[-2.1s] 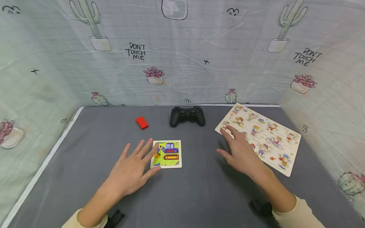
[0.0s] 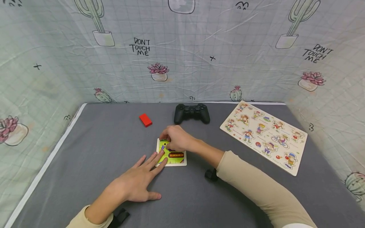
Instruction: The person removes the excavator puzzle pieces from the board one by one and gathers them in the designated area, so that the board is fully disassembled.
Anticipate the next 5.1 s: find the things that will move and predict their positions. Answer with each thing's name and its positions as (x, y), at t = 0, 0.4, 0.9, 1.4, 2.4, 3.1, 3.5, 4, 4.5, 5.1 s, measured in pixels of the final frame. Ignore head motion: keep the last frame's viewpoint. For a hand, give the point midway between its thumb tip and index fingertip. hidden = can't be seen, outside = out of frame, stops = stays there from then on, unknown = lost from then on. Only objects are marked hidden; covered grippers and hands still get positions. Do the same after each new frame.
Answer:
green jigsaw corner piece with excavator arm: (164, 144) (163, 144) (164, 144) (163, 144) (163, 144) (165, 143) (170, 142) (179, 140) (187, 139) (191, 139)
right hand: (161, 144) (161, 144) (161, 145) (161, 144) (161, 144) (163, 143) (167, 142) (177, 141) (185, 139) (190, 139)

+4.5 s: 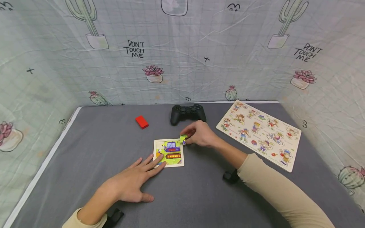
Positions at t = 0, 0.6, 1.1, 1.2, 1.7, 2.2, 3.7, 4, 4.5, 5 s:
right hand: (182, 140) (187, 140) (187, 140) (187, 140) (187, 141) (186, 139) (165, 145) stops

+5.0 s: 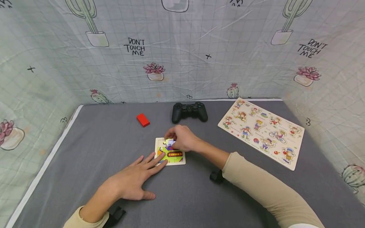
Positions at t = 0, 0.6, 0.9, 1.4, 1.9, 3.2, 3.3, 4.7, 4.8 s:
jigsaw edge piece with purple cab window: (169, 142) (169, 142) (169, 142) (170, 142) (172, 140) (185, 138) (186, 138) (199, 137) (199, 137)
right hand: (167, 143) (168, 143) (167, 143) (167, 143) (170, 141) (182, 139) (184, 139) (198, 138) (199, 138)

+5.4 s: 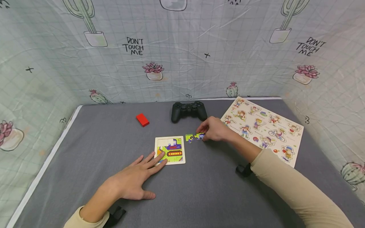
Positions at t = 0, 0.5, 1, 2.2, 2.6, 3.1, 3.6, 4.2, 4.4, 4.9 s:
right hand: (199, 137) (199, 137) (199, 137) (185, 136) (175, 141) (173, 143) stops

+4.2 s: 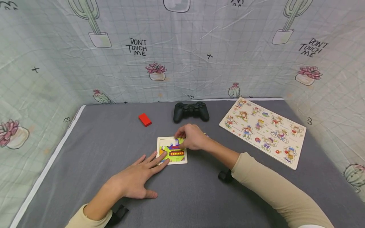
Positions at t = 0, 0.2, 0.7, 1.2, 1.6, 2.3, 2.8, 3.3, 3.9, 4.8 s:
green jigsaw corner piece with cab rear: (180, 141) (179, 141) (179, 141) (179, 142) (181, 141) (191, 139) (200, 137) (208, 135) (213, 135) (212, 135)
right hand: (175, 144) (175, 144) (175, 144) (174, 145) (177, 145) (188, 141) (197, 138) (206, 136) (211, 136) (210, 138)

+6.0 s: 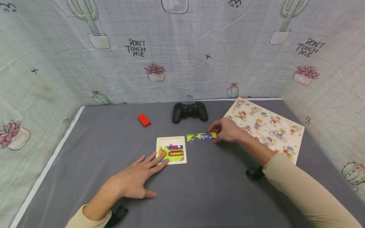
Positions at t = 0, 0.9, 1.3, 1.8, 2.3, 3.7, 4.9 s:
jigsaw edge piece with orange excavator bucket: (164, 149) (164, 149) (164, 149) (163, 150) (163, 151) (163, 151) (175, 148)
right hand: (210, 137) (186, 139) (171, 144) (162, 149) (163, 149) (161, 151) (173, 149)

